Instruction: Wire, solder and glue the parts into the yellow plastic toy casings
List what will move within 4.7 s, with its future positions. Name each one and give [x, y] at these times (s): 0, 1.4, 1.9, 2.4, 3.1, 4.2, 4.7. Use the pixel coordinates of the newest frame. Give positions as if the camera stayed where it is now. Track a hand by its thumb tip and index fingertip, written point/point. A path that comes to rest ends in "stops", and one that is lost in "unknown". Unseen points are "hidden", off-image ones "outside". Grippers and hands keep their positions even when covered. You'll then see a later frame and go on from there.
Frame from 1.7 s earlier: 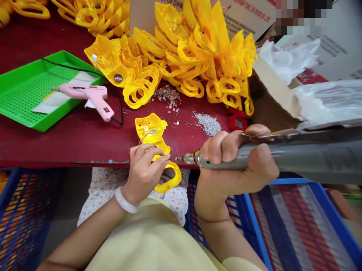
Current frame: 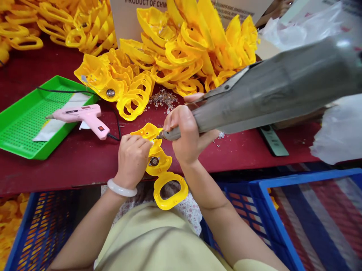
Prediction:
grey electric screwdriver: [260, 94] [262, 98] [259, 100] [261, 102] [259, 101] hidden [291, 104]
left hand: [151, 144]/[151, 148] [152, 143]/[149, 144] [154, 146]/[153, 148] [154, 147]/[153, 150] [155, 147]/[154, 150] [153, 146]/[152, 147] [158, 147]/[155, 144]
right hand: [179, 104]/[186, 101] [190, 101]/[199, 103] [183, 108]/[182, 113] [178, 113]/[187, 113] [174, 115]/[180, 121] unknown

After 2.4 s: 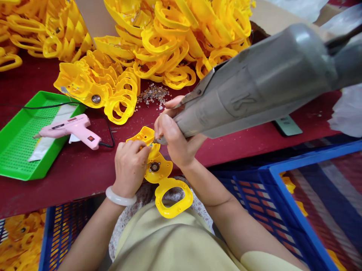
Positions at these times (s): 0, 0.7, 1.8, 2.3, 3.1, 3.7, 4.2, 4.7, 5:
grey electric screwdriver: [249, 89] [247, 88] hidden [288, 86] hidden hidden [272, 117] [247, 94] [237, 85]
right hand: [157, 116]/[168, 113] [152, 119]/[164, 123] unknown

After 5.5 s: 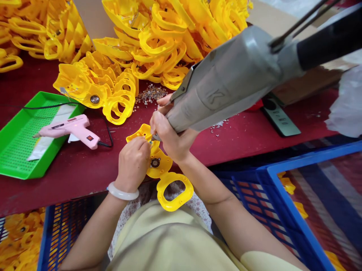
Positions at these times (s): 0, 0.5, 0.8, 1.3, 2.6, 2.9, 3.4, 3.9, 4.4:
yellow duck-shaped toy casing with speaker and wires: [158, 164] [158, 164] [158, 164] [157, 164] [159, 163] [159, 164] [162, 154] [159, 156] [159, 153]
grey electric screwdriver: [218, 89] [211, 86] [203, 81] [211, 82] [182, 84] hidden [316, 120] outside outside
left hand: [150, 146]/[147, 154] [149, 146]/[147, 154] [148, 146]/[147, 152] [148, 148]/[147, 153] [149, 145]/[149, 150] [145, 145]/[144, 146] [131, 154]/[133, 150] [138, 165]/[137, 163] [161, 167]/[159, 165]
right hand: [151, 114]/[160, 108] [148, 118]/[156, 121] [149, 111]/[155, 109] [149, 113]/[158, 132] [141, 114]/[146, 110] [226, 116]/[237, 108] [253, 130]/[269, 116] [176, 177]/[179, 170] [178, 170]/[175, 167]

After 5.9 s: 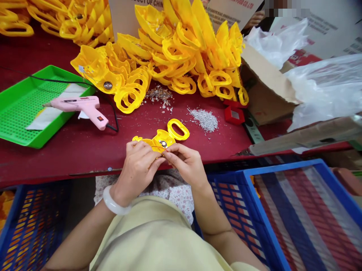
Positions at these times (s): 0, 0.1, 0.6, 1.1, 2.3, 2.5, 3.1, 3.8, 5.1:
yellow duck-shaped toy casing with speaker and wires: [161, 141] [160, 141] [160, 145] [160, 146] [162, 145] [162, 145] [162, 144] [164, 140] [138, 155]
left hand: [163, 158]/[162, 159] [162, 158]/[161, 159] [163, 165]/[160, 162] [161, 163]/[158, 165] [157, 161]/[156, 161] [156, 160]/[156, 160] [158, 161]/[162, 155] [143, 144]/[140, 143] [164, 159]/[165, 158]
right hand: [165, 155]/[165, 155] [163, 156]/[165, 155] [174, 145]/[174, 147] [176, 139]/[177, 141] [181, 146]/[175, 142] [182, 147]/[176, 143] [183, 147]/[175, 142] [189, 159]/[189, 152] [176, 153]/[175, 152]

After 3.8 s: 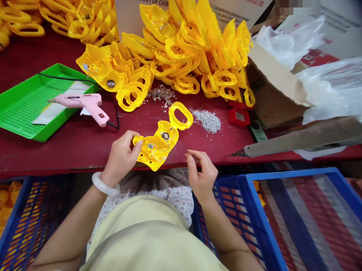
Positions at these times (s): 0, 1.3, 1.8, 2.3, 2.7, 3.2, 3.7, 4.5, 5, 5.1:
yellow duck-shaped toy casing with speaker and wires: [162, 139] [136, 153] [135, 153] [126, 152] [99, 163] [38, 168] [18, 169] stops
pink hot glue gun: [85, 103] [85, 103] [85, 103] [85, 103] [85, 103] [87, 107] [113, 122] [112, 129] stops
left hand: [141, 142]/[139, 141] [161, 158]/[163, 157] [165, 158]/[164, 160] [156, 157]/[157, 159] [130, 158]/[130, 157] [76, 154]/[70, 154] [61, 146]/[59, 143] [61, 143]/[60, 141] stops
right hand: [188, 159]/[187, 152] [174, 152]/[173, 151] [172, 154]/[174, 154] [166, 151]/[167, 153] [116, 124]/[119, 119] [83, 117]/[90, 118] [109, 138]/[112, 139] [105, 142]/[118, 148] stops

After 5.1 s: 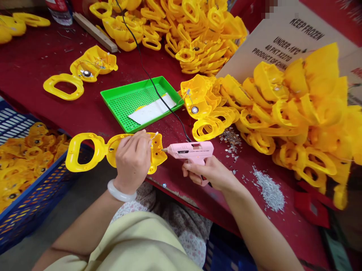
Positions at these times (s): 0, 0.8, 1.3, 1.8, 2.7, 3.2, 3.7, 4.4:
yellow duck-shaped toy casing with speaker and wires: [116, 151] [116, 152] [132, 159] [135, 159] [134, 159] [134, 158] [134, 151] [135, 152]
pink hot glue gun: [193, 154] [193, 131] [175, 112] stops
left hand: [149, 144]/[149, 142] [150, 145]/[151, 143] [166, 159]/[168, 161] [171, 160]/[171, 162] [169, 158]/[168, 163] [169, 159]/[168, 161] [167, 167]/[176, 162] [171, 167]/[176, 160]
right hand: [183, 166]/[185, 173] [181, 142]/[180, 139] [187, 125]/[186, 125] [182, 157]/[180, 158] [180, 160]/[180, 164] [179, 159]/[178, 161] [178, 158]/[173, 151] [178, 157]/[170, 152]

